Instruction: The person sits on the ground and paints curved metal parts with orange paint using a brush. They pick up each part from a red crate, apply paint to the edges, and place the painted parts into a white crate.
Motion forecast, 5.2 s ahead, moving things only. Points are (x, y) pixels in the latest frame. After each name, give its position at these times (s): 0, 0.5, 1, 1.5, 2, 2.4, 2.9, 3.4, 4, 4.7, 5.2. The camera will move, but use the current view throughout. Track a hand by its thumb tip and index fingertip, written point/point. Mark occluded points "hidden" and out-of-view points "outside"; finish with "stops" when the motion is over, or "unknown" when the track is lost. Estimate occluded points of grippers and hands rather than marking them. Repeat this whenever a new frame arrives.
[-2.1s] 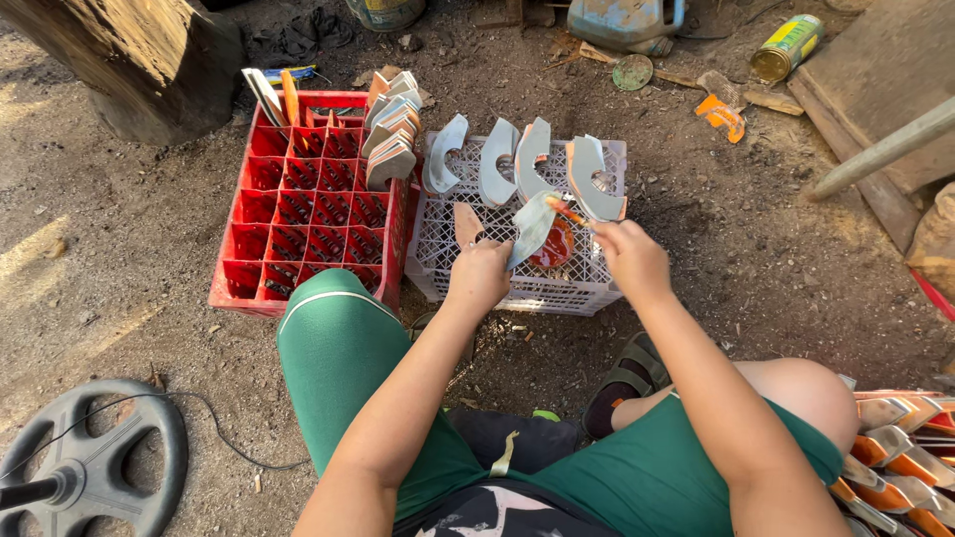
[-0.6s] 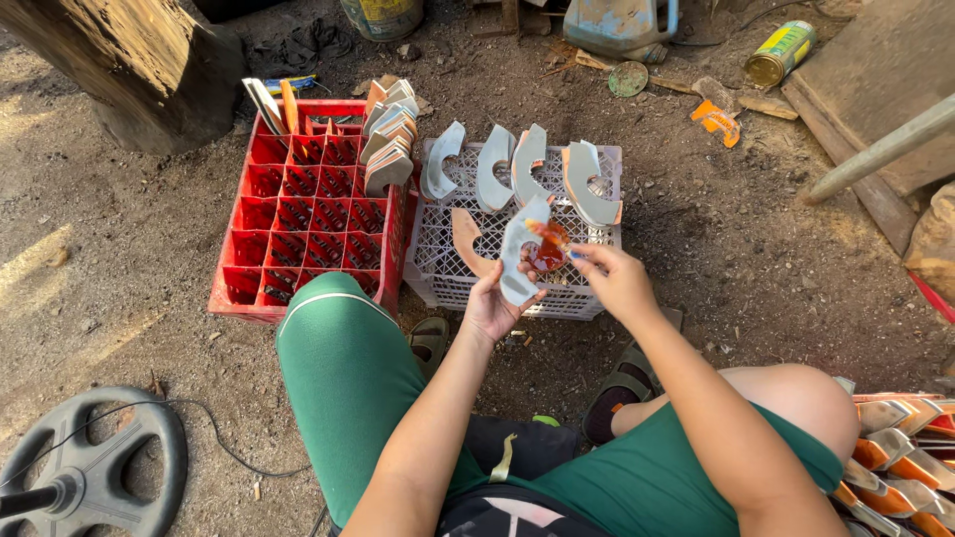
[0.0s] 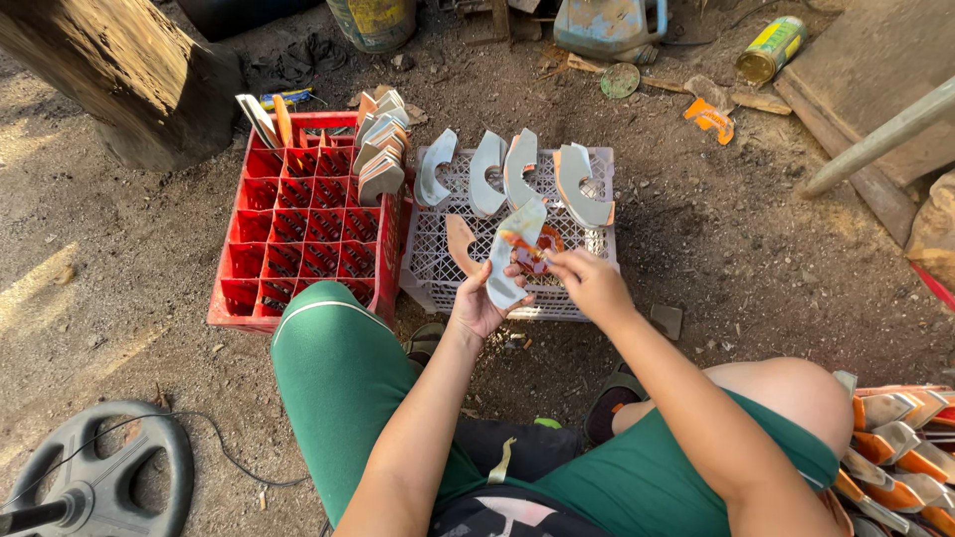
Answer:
curved gray cutout pieces: (504, 254) (494, 254) (492, 258) (495, 263) (492, 257) (484, 252) (499, 260) (502, 262) (496, 250) (554, 229) (538, 251)
orange-stained toothbrush: (536, 254) (543, 252) (553, 245) (559, 238) (538, 255) (556, 240) (531, 258) (581, 216) (560, 257) (618, 196) (600, 197)
left hand: (488, 261)/(514, 254) (473, 262)/(502, 255) (472, 266)/(503, 259) (477, 268)/(506, 262) (474, 264)/(503, 258) (466, 259)/(497, 250) (482, 267)/(508, 262) (481, 272)/(511, 266) (502, 284)/(517, 256) (515, 258)/(551, 204) (515, 274)/(535, 236)
right hand: (562, 264)/(560, 251) (569, 263)/(565, 250) (572, 259)/(570, 242) (569, 263)/(563, 251) (559, 270)/(552, 259) (577, 260)/(570, 249) (569, 269)/(559, 256) (589, 237)/(587, 224) (534, 286)/(537, 294) (595, 237)/(595, 242) (591, 236)/(593, 251)

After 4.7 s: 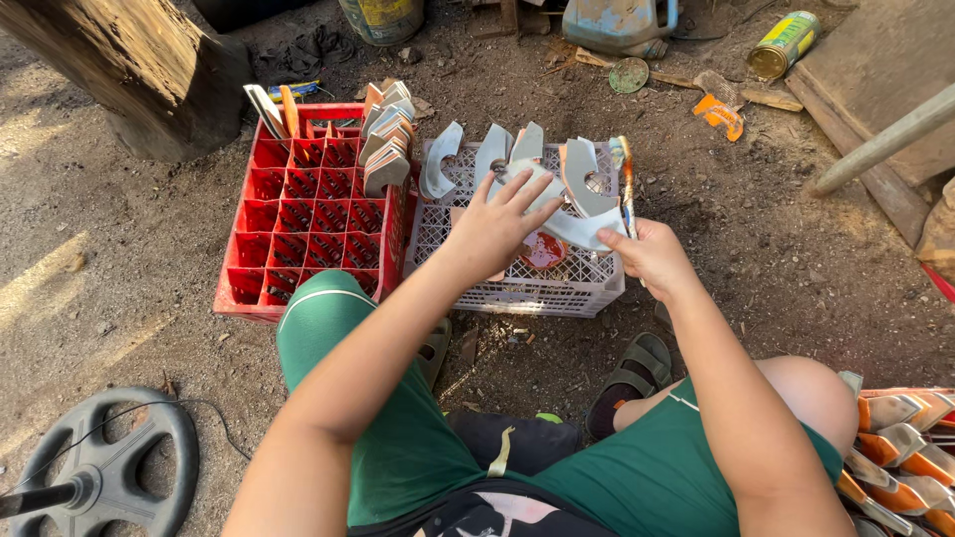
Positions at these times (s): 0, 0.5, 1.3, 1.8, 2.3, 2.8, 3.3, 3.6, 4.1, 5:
curved gray cutout pieces: (561, 224) (545, 245) (518, 236) (516, 228) (516, 219) (518, 217) (527, 221) (527, 222) (522, 217) (525, 213)
orange-stained toothbrush: (627, 191) (609, 192) (570, 242) (574, 233) (581, 257) (575, 229) (546, 254) (558, 241) (564, 243) (557, 248)
left hand: (522, 252)/(559, 198) (521, 268)/(543, 231) (492, 255)/(494, 245) (488, 251)/(490, 242) (486, 244)/(488, 234) (488, 245)/(492, 230) (497, 244)/(503, 227) (497, 243)/(505, 225) (493, 238)/(500, 222) (490, 237)/(500, 214)
right hand: (603, 232)/(603, 237) (599, 231)/(600, 246) (583, 250)/(587, 246) (590, 249)/(590, 241) (593, 264)/(595, 260) (587, 247)/(591, 236) (566, 260)/(568, 254) (577, 250)/(577, 239) (584, 259)/(581, 253) (572, 262)/(568, 259)

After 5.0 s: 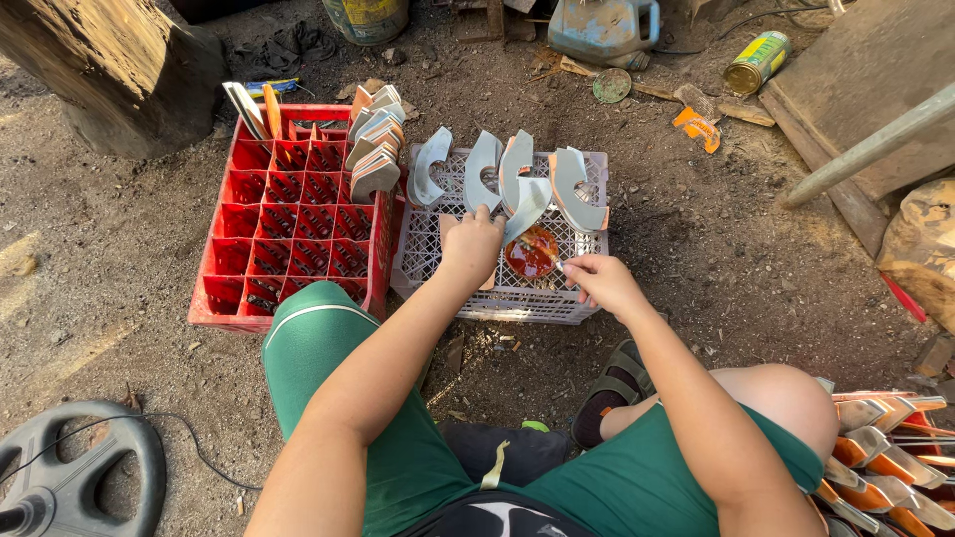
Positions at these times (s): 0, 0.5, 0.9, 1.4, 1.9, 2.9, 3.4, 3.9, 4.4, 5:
curved gray cutout pieces: (519, 221) (517, 233) (530, 243) (526, 241) (525, 240) (516, 228) (527, 238) (534, 249) (532, 245) (520, 238)
orange-stained toothbrush: (551, 257) (564, 245) (572, 229) (581, 229) (587, 225) (617, 197) (568, 236) (590, 225) (582, 226) (576, 229)
left hand: (484, 244)/(495, 222) (486, 252)/(493, 239) (492, 255)/(505, 242) (491, 254)/(504, 238) (486, 251)/(499, 240) (477, 250)/(485, 237) (493, 254)/(506, 235) (494, 260)/(511, 242) (491, 258)/(507, 242) (487, 257)/(498, 239)
right hand: (566, 271)/(562, 268) (584, 254)/(585, 246) (584, 247)/(588, 240) (595, 246)/(597, 238) (606, 246)/(601, 234) (624, 225)/(620, 218) (588, 248)/(589, 240) (603, 243)/(602, 236) (601, 242)/(603, 230) (588, 248)/(590, 241)

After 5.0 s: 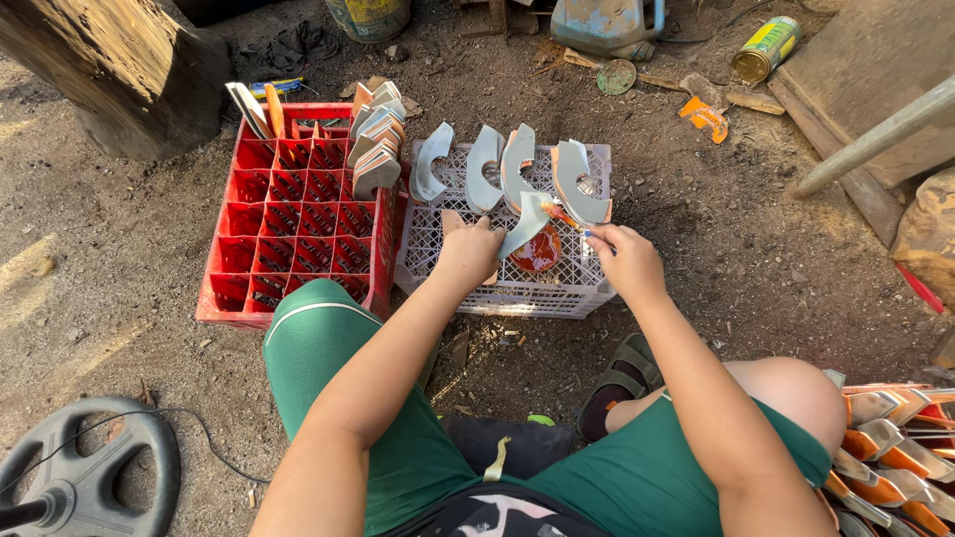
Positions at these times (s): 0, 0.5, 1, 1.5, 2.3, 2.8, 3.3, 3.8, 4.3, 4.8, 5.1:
curved gray cutout pieces: (519, 234) (513, 229) (490, 239) (496, 257) (508, 262) (510, 259) (501, 254) (503, 260) stops
orange-stained toothbrush: (575, 224) (558, 248) (576, 221) (580, 221) (537, 253) (565, 232) (557, 240) (547, 238) (576, 222) (575, 229) (564, 232)
left hand: (487, 255)/(497, 236) (476, 257)/(488, 219) (499, 244)/(492, 231) (480, 251)/(508, 248) (490, 255)/(522, 254) stops
right hand: (587, 243)/(589, 236) (573, 255)/(574, 251) (592, 233)/(596, 227) (600, 243)/(596, 236) (559, 261)/(556, 249) (566, 252)/(566, 242) (568, 257)/(566, 248) (566, 246)/(567, 234) (583, 242)/(584, 233) stops

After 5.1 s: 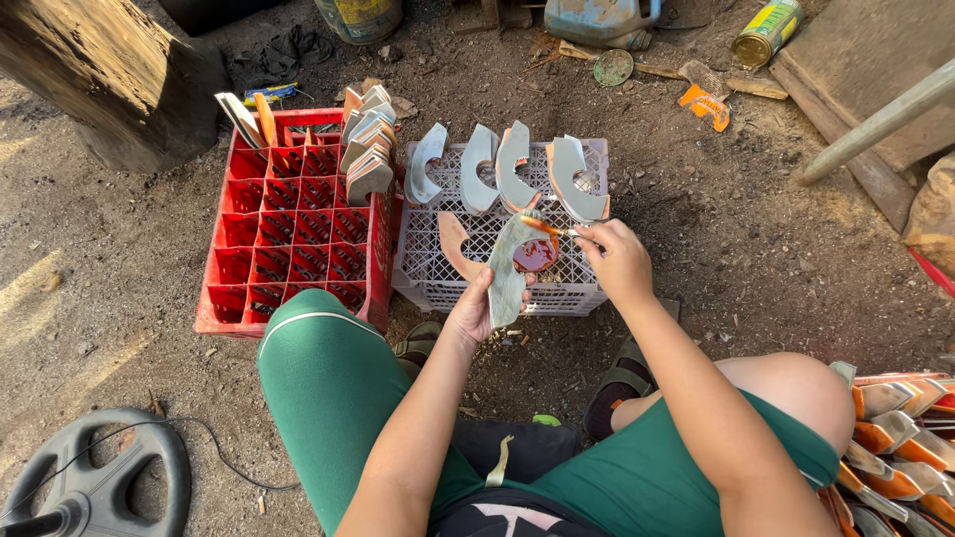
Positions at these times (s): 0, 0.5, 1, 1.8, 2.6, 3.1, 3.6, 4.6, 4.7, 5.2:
curved gray cutout pieces: (503, 264) (502, 263) (499, 262) (504, 262) (510, 272) (505, 268) (493, 260) (487, 252) stops
orange-stained toothbrush: (561, 231) (569, 225) (574, 226) (568, 234) (538, 264) (567, 232) (582, 230) (579, 209) (565, 233) (553, 263)
left hand: (488, 268)/(518, 257) (483, 267)/(519, 258) (484, 268)/(515, 256) (485, 268)/(522, 255) (490, 270)/(525, 258) (488, 276)/(522, 257) (476, 270)/(509, 254) (475, 263)/(506, 251) stops
right hand: (579, 242)/(580, 233) (588, 238)/(583, 231) (588, 243)/(588, 235) (591, 241)/(585, 233) (574, 260)/(567, 250) (582, 248)/(578, 235) (596, 245)/(593, 235) (601, 234)/(623, 205) (585, 248)/(608, 210) (573, 275)/(571, 263)

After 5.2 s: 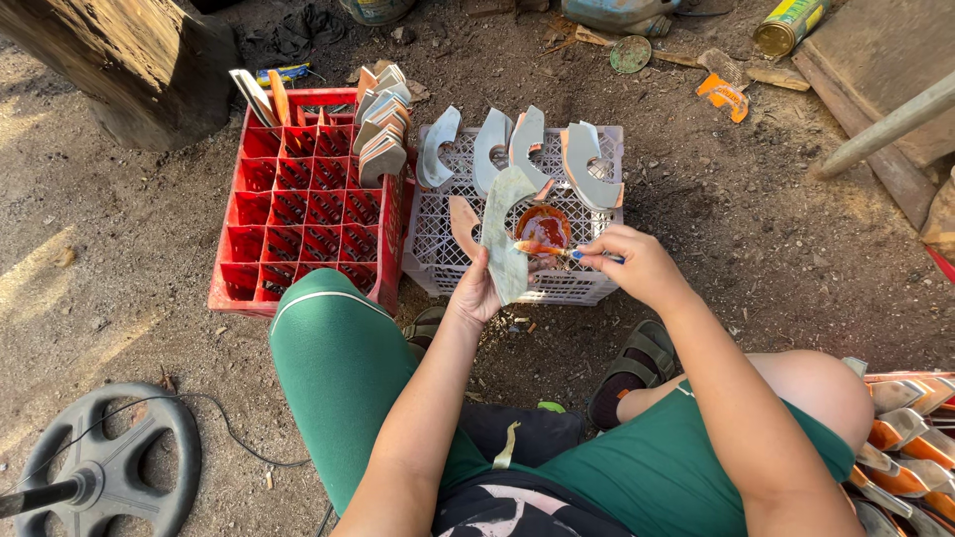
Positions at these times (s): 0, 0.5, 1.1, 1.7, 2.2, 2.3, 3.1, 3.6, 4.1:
curved gray cutout pieces: (495, 233) (495, 229) (482, 229) (484, 218) (482, 217) (483, 217) (513, 230) (498, 218) (444, 118)
orange-stained toothbrush: (564, 252) (568, 251) (571, 246) (585, 237) (589, 232) (578, 246) (556, 264) (571, 257) (558, 234)
left hand: (479, 249)/(513, 235) (482, 241)/(518, 236) (471, 240)/(494, 233) (474, 228)/(499, 220) (472, 227)/(500, 220) (472, 229)/(501, 221) (495, 237)/(525, 233) (487, 229)/(507, 224) (436, 142)/(455, 125)
right hand: (585, 265)/(583, 253) (588, 262)/(594, 253) (589, 251)/(593, 247) (610, 253)/(607, 240) (605, 249)/(606, 236) (594, 258)/(591, 245) (582, 266)/(579, 254) (599, 268)/(599, 259) (573, 245)/(579, 244)

